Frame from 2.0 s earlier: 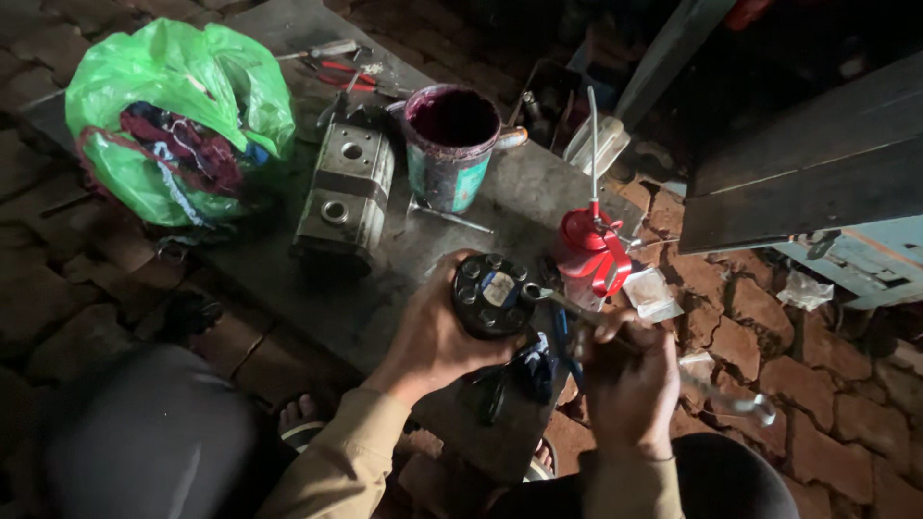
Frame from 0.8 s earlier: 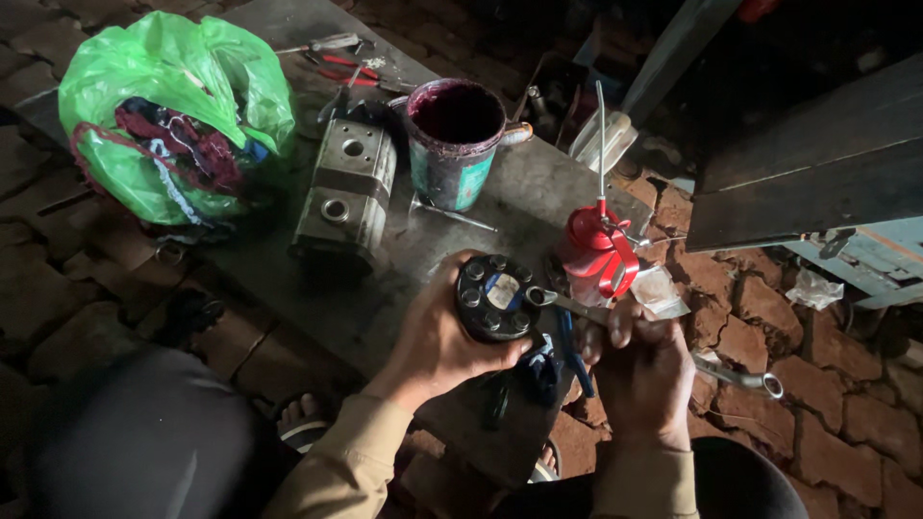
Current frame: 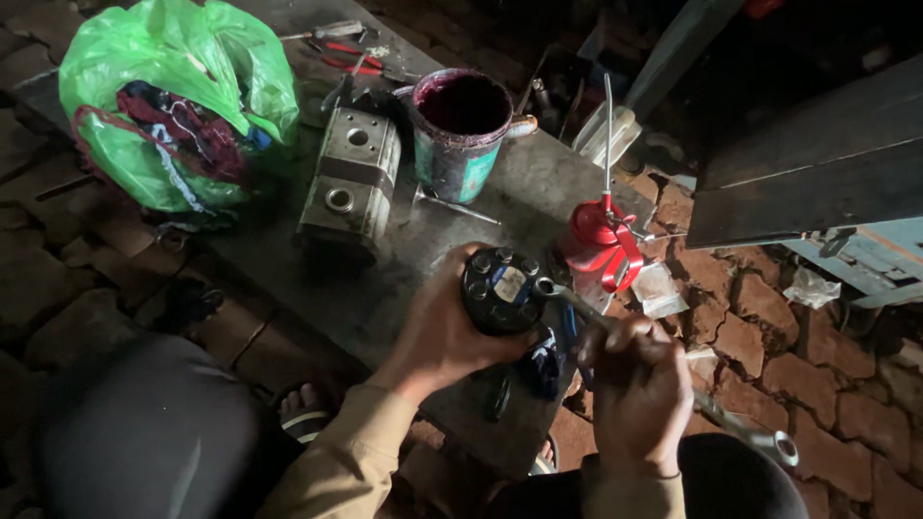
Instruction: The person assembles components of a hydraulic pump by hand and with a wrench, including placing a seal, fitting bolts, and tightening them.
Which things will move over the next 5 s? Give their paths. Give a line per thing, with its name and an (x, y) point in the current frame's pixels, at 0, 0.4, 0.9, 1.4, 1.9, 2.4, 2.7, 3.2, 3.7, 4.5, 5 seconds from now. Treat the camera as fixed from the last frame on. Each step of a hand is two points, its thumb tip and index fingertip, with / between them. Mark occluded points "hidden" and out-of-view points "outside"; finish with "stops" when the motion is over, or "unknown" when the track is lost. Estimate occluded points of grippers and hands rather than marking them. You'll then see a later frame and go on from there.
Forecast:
silver double-ended ring wrench: (656, 369) (625, 396) (633, 340) (571, 390) (643, 329) (643, 351) (650, 309) (594, 388) (653, 309) (610, 382) (626, 344)
left hand: (533, 341)/(503, 256) (538, 333)/(499, 254) (509, 318)/(505, 258) (524, 348)/(506, 252) (519, 356)/(507, 258) (526, 345)/(503, 254) stops
right hand: (653, 340)/(621, 344) (629, 366)/(599, 357) (630, 313)/(606, 321) (589, 360)/(548, 332) (645, 302)/(612, 306) (638, 325)/(602, 320) (645, 289)/(630, 300) (606, 363)/(575, 345) (650, 285)/(631, 302) (626, 366)/(588, 340) (641, 311)/(604, 312)

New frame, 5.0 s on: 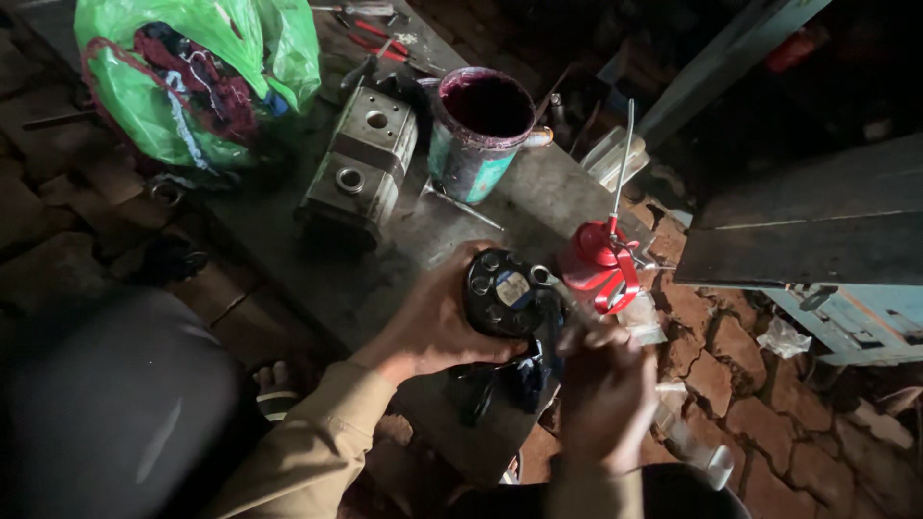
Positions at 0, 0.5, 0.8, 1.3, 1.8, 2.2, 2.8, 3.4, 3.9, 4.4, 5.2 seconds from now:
silver double-ended ring wrench: (622, 369) (638, 376) (641, 340) (577, 404) (637, 354) (644, 329) (618, 405) (597, 426) (590, 426) (594, 379) (541, 407)
left hand: (522, 357)/(512, 253) (522, 361)/(512, 256) (523, 357)/(513, 259) (529, 356)/(509, 262) (525, 357)/(515, 260) (525, 359)/(509, 261) (524, 370)/(515, 269) (528, 371)/(516, 271) (535, 366)/(521, 271) (536, 361)/(524, 267) (529, 369)/(516, 270)
right hand: (640, 339)/(604, 334) (648, 352)/(615, 339) (650, 320)/(625, 330) (579, 387)/(564, 361) (647, 334)/(619, 339) (657, 312)/(634, 331) (631, 379)/(606, 374) (602, 406)/(569, 398) (594, 399)/(565, 399) (587, 351)/(573, 344) (551, 385)/(528, 369)

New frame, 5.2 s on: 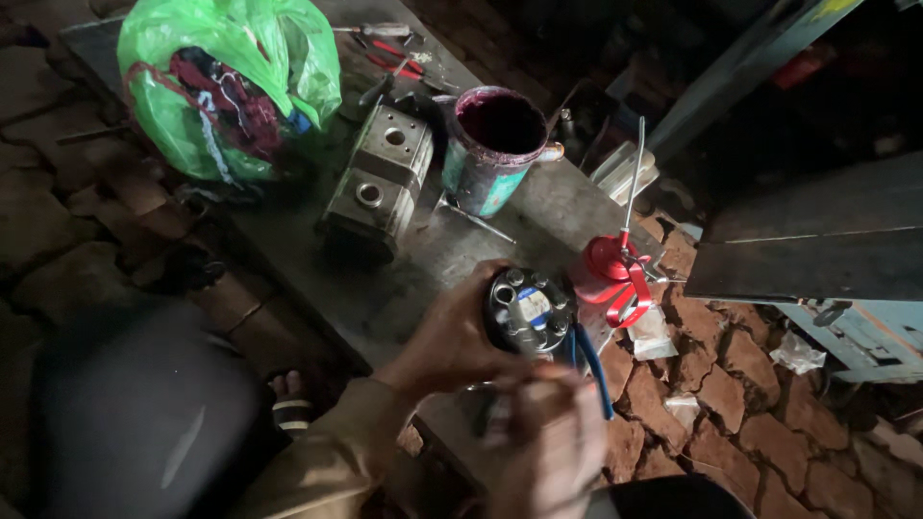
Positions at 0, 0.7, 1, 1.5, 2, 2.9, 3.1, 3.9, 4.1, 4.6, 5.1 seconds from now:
silver double-ended ring wrench: (555, 411) (599, 377) (593, 390) (590, 401) (607, 361) (592, 384) (600, 369) (585, 407) (615, 370) (620, 316) (551, 407)
right hand: (565, 389)/(541, 374) (623, 369)/(587, 356) (642, 386)/(579, 371) (602, 394)/(564, 371) (619, 347)/(595, 337) (612, 373)/(581, 363) (619, 362)/(591, 357) (608, 392)/(579, 379) (637, 358)/(610, 356) (635, 303)/(613, 317) (549, 420)/(536, 396)

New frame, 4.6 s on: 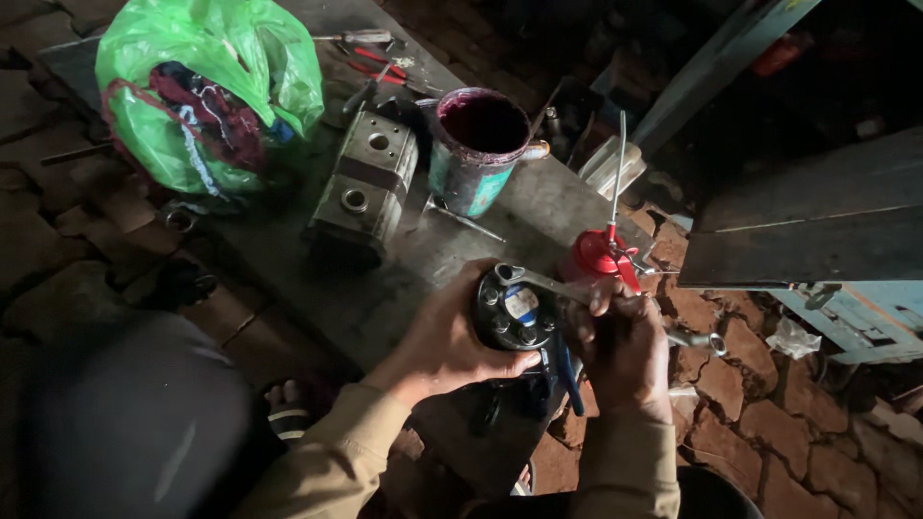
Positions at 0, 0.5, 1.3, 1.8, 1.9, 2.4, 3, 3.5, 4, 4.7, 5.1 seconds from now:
silver double-ended ring wrench: (607, 310) (542, 404) (618, 328) (607, 321) (604, 340) (547, 381) (505, 385) (603, 357) (614, 358) (613, 335) (578, 379)
left hand: (534, 366)/(519, 273) (532, 373)/(522, 279) (530, 381)/(496, 259) (537, 358)/(513, 266) stops
right hand: (621, 297)/(600, 311) (540, 417)/(527, 394) (739, 330)/(690, 330) (712, 317)/(671, 313) (699, 353)/(655, 340) (572, 445)/(531, 409) (517, 408)/(499, 395) (645, 373)/(598, 340) (649, 367)/(616, 342) (650, 340)/(616, 327) (603, 387)/(580, 360)

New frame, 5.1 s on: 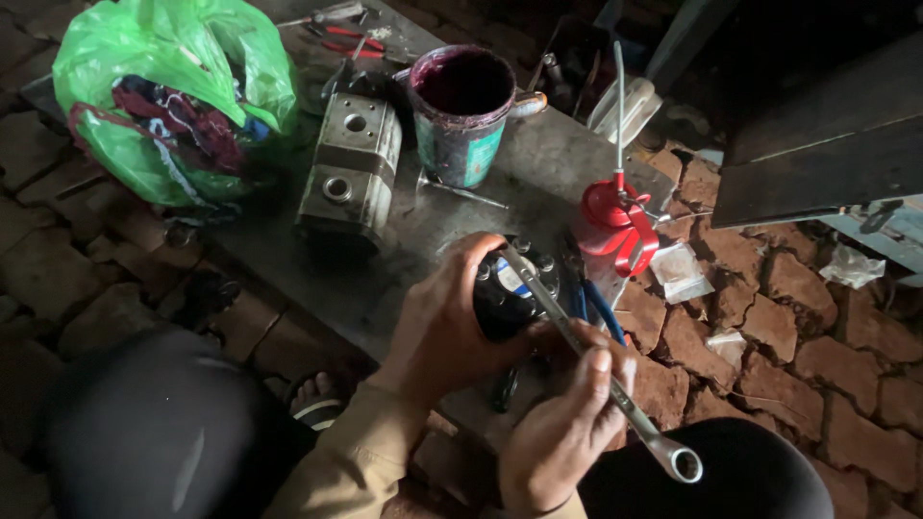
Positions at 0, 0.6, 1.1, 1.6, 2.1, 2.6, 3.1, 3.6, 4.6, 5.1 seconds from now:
silver double-ended ring wrench: (583, 347) (618, 285) (623, 306) (638, 289) (634, 240) (640, 270) (651, 287) (640, 240) (666, 254) (656, 255)
black cylindrical hydraulic pump with label: (513, 285) (516, 286) (511, 286) (520, 287) (527, 282) (527, 277) (536, 282) (536, 281) (529, 278) (518, 276)
left hand: (549, 330)/(496, 235) (544, 324)/(497, 238) (545, 324)/(493, 234) (545, 330)/(513, 225) (552, 323)/(524, 230) (558, 312)/(526, 218) (558, 323)/(529, 215) (560, 318)/(537, 230) (560, 322)/(508, 224) (556, 321)/(501, 229)
right hand: (611, 354)/(584, 326) (651, 284)/(614, 268) (634, 319)/(632, 299) (675, 290)/(639, 276) (668, 229)/(635, 221) (632, 274)/(636, 250) (657, 291)/(640, 272) (640, 246)/(631, 228) (649, 266)/(673, 247) (658, 259)/(658, 241)

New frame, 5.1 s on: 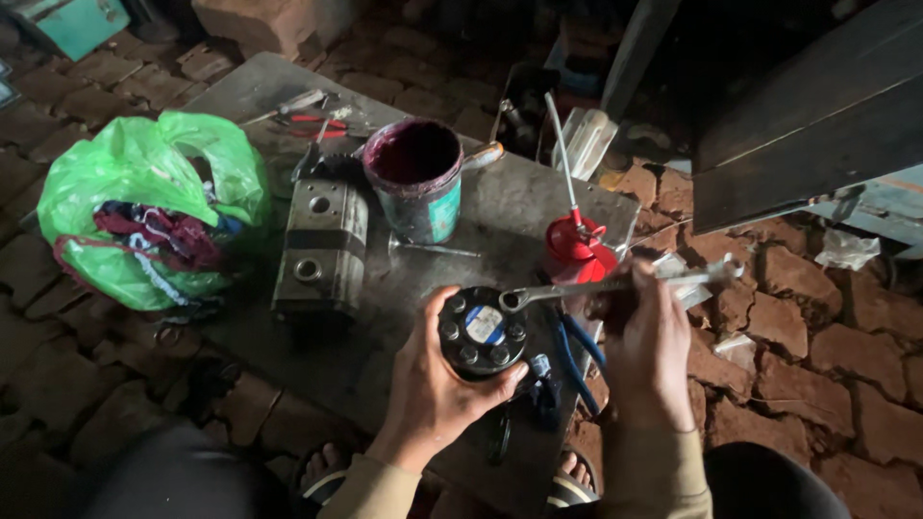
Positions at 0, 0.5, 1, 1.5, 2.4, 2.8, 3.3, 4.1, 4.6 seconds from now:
silver double-ended ring wrench: (617, 287) (624, 313) (631, 320) (649, 336) (647, 355) (626, 347) (622, 325) (594, 333) (593, 334)
right hand: (619, 290)/(616, 274) (626, 321)/(624, 300) (632, 320)/(625, 301) (682, 334)/(653, 321) (670, 347)/(644, 340) (659, 339)/(632, 331) (652, 314)/(617, 304) (622, 322)/(591, 322) (610, 346)/(600, 318)

